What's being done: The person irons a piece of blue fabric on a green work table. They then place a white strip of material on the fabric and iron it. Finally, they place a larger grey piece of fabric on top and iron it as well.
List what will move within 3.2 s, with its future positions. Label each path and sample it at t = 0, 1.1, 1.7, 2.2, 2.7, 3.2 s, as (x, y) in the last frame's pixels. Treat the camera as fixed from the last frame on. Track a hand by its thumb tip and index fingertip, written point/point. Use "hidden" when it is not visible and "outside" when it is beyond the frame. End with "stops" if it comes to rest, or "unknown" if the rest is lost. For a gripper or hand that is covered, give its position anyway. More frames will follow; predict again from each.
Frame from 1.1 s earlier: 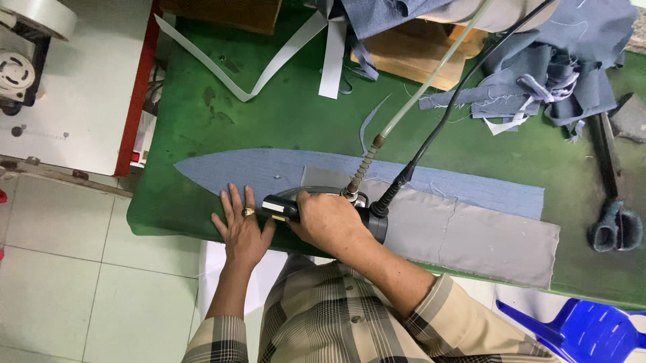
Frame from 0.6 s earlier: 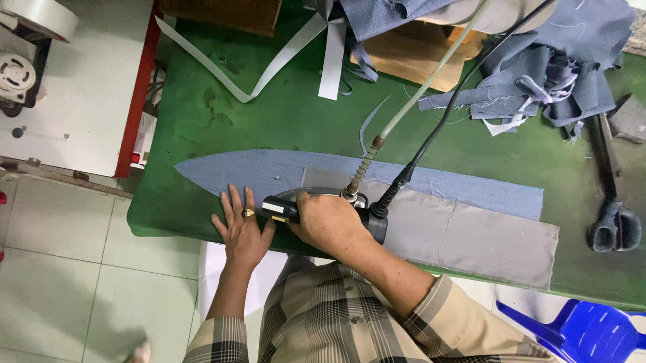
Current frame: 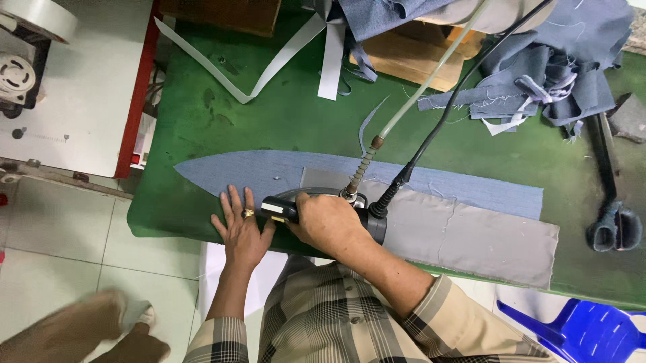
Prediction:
black and silver steam iron: (323, 210) (387, 225) (422, 234) (436, 242) (403, 233) (377, 222)
grey rectangular fabric piece: (429, 227) (429, 227) (433, 215) (436, 217) (428, 212) (428, 218)
left hand: (272, 224)/(248, 191) (304, 185)/(304, 167) (319, 184)/(316, 180) (353, 257)/(360, 254) (324, 196)/(319, 169) (291, 216)/(286, 199)
right hand: (294, 226)/(307, 212) (357, 243)/(371, 228) (396, 250)/(408, 237) (396, 257)/(413, 245) (377, 254)/(387, 239) (351, 243)/(362, 229)

